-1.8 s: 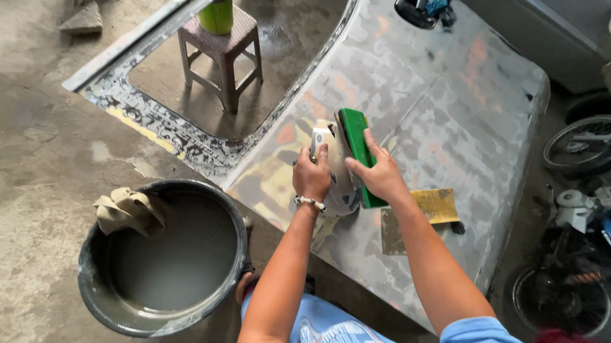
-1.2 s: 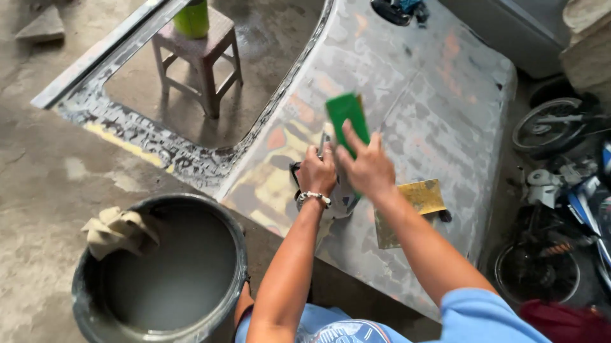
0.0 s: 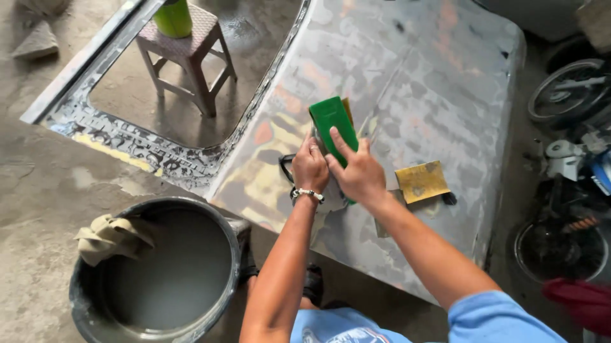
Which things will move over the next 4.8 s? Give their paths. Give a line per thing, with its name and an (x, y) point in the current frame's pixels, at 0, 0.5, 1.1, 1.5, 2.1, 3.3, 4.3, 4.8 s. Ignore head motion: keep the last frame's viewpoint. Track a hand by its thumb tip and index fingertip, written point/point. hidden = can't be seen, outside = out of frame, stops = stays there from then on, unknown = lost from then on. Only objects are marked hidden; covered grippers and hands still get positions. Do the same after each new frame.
beige vented bicycle helmet: (325, 171) (326, 170) (325, 168) (333, 169) (339, 167) (332, 168) (336, 169) (335, 173)
green sanding block: (338, 146) (353, 137) (340, 146) (350, 138) (351, 122) (348, 144) (350, 130) (356, 121)
left hand: (312, 137)/(312, 129) (318, 140)/(315, 130) (321, 146)/(320, 130) (326, 150)/(326, 131) (333, 155)/(332, 134) (333, 151)/(333, 141) (338, 147)/(336, 146) (343, 151)/(342, 144)
right hand: (328, 161)/(332, 129) (339, 142)/(349, 114) (328, 152)/(339, 125) (339, 140)/(350, 114) (339, 120)/(351, 98) (337, 149)/(350, 121) (341, 136)/(348, 111) (345, 123)/(356, 99)

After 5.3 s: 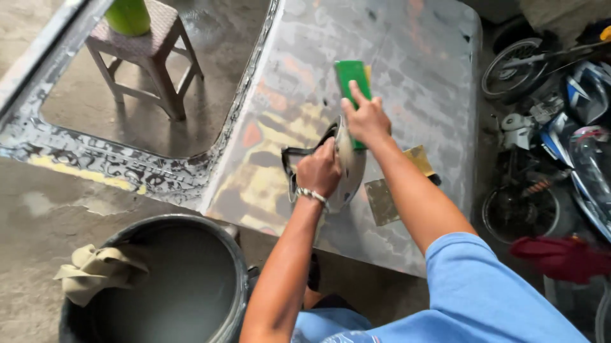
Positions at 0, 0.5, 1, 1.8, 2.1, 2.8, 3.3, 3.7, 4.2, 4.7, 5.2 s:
beige vented bicycle helmet: (338, 168) (327, 173) (334, 163) (330, 159) (329, 159) (337, 165) (334, 172) (346, 175) (327, 178) (320, 172) (324, 173)
green sanding block: (355, 105) (342, 138) (365, 121) (357, 146) (355, 149) (361, 126) (353, 143) (378, 147) (354, 166) (352, 162) (360, 130)
left hand: (338, 151)/(335, 145) (333, 148)/(328, 140) (333, 151)/(330, 139) (329, 153)/(325, 139) (328, 152)/(324, 137) (334, 171)/(331, 152) (332, 181)/(328, 158) (348, 173)/(339, 159) (336, 159)/(341, 153) (334, 156)/(333, 142) (340, 178)/(343, 154)
right hand: (344, 102)/(354, 81) (332, 147)/(338, 119) (354, 119)/(365, 100) (348, 149)/(359, 125) (346, 150)/(356, 128) (353, 123)/(363, 104) (342, 152)/(351, 123) (375, 143)/(381, 126) (347, 173)/(357, 145) (344, 165)/(354, 138) (352, 122)/(363, 106)

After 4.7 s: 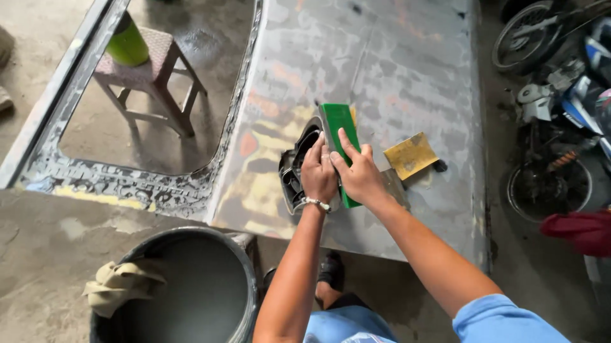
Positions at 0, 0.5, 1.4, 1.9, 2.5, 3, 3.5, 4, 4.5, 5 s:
beige vented bicycle helmet: (311, 166) (316, 167) (320, 168) (314, 172) (316, 172) (323, 171) (327, 173) (324, 173) (321, 186) (348, 162)
green sanding block: (342, 153) (349, 120) (369, 143) (347, 156) (352, 153) (366, 126) (361, 137) (353, 144) (342, 174) (372, 161)
left hand: (324, 150)/(321, 136) (332, 170)/(332, 146) (342, 169)/(342, 147) (334, 171)/(332, 150) (335, 176)/(336, 151) (338, 184)/(341, 157) (337, 190)/(340, 164) (336, 187)/(339, 162) (313, 168)/(313, 149) (337, 148)/(332, 141)
right hand: (334, 157)/(342, 129) (339, 114)/(349, 97) (358, 144)/(370, 119) (336, 157)/(346, 131) (339, 153)/(350, 128) (352, 121)/(363, 102) (350, 134)/(360, 112) (343, 142)/(353, 118) (332, 188)/(335, 157) (370, 161)/(371, 140)

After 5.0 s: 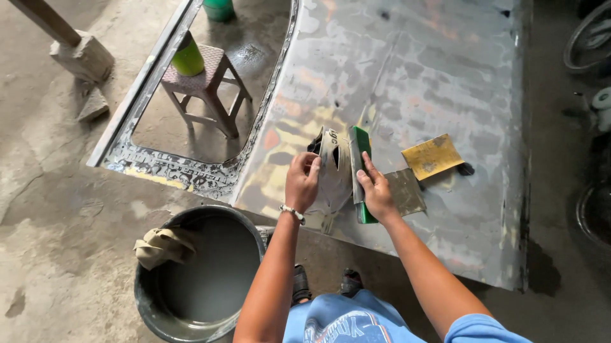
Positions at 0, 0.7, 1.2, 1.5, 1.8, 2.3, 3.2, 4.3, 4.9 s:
beige vented bicycle helmet: (330, 173) (328, 172) (321, 177) (312, 169) (303, 163) (294, 163) (300, 167) (301, 166) (309, 174)
green sanding block: (363, 174) (361, 177) (354, 182) (345, 179) (325, 155) (312, 144) (324, 133) (322, 130) (339, 132)
left hand: (318, 160)/(316, 154) (322, 149)/(313, 143) (317, 155)/(305, 152) (294, 141)/(298, 153) (290, 144)/(293, 134) (295, 141)/(301, 135) (298, 151)/(293, 146) (286, 143)/(293, 146) (305, 159)/(302, 153)
right hand: (360, 174)/(364, 154) (358, 179)/(360, 156) (350, 184)/(352, 159) (339, 181)/(343, 155) (313, 160)/(320, 133) (302, 146)/(310, 121) (315, 135)/(325, 113) (309, 133)/(318, 111) (325, 134)/(331, 112)

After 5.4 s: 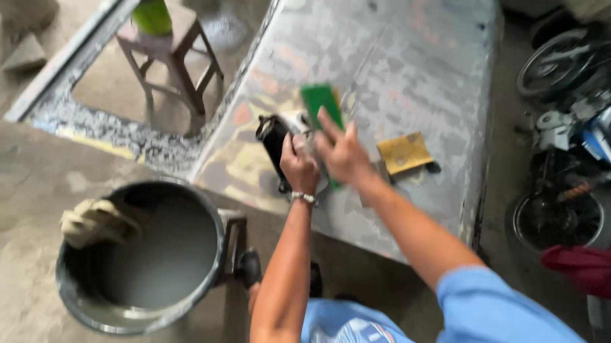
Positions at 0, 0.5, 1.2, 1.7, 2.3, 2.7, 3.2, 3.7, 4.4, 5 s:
green sanding block: (327, 131) (337, 137) (326, 125) (327, 150) (327, 139) (334, 137) (343, 135) (333, 141) (317, 125) (326, 131)
left hand: (296, 141)/(288, 136) (307, 131)/(305, 125) (314, 143)/(311, 135) (314, 139)/(310, 132) (305, 135)/(304, 128) (308, 138)/(308, 130) (319, 134)/(315, 123) (309, 155)/(299, 139) (299, 136)/(303, 121) (315, 141)/(316, 123)
right hand: (318, 133)/(324, 105) (330, 139)/(338, 112) (317, 125)/(323, 99) (325, 143)/(331, 116) (321, 140)/(326, 111) (327, 140)/(334, 110) (337, 137)/(343, 108) (329, 144)/(336, 116) (311, 134)/(318, 107) (320, 132)/(328, 104)

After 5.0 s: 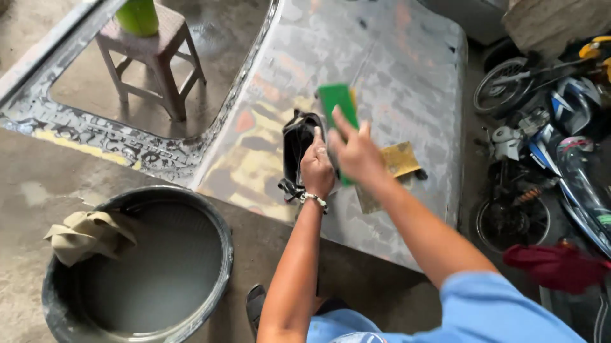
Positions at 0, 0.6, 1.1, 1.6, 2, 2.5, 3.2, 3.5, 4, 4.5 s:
beige vented bicycle helmet: (313, 155) (316, 153) (320, 157) (316, 155) (312, 159) (328, 158) (263, 157) (252, 156) (257, 139) (274, 123)
green sanding block: (341, 131) (336, 136) (348, 125) (340, 156) (329, 138) (347, 156) (350, 180) (351, 187) stops
yellow and black rag: hidden hidden hidden hidden hidden hidden (318, 161) (316, 162) (321, 171) (279, 75)
left hand: (323, 143)/(323, 126) (321, 140)/(320, 125) (323, 154)/(324, 139) (328, 161)/(321, 144) (305, 152)/(298, 135) (308, 151)/(301, 135) (210, 170)/(212, 167) (194, 178)/(201, 177) (200, 130)/(214, 132) (255, 75)/(249, 81)
right hand: (333, 133)/(339, 108) (333, 138)/(340, 113) (338, 122)/(344, 100) (336, 157)/(340, 128) (318, 142)/(323, 114) (357, 148)/(355, 138) (342, 183)/(360, 161) (312, 180)/(319, 142) (318, 164)/(315, 153) (281, 30)/(277, 52)

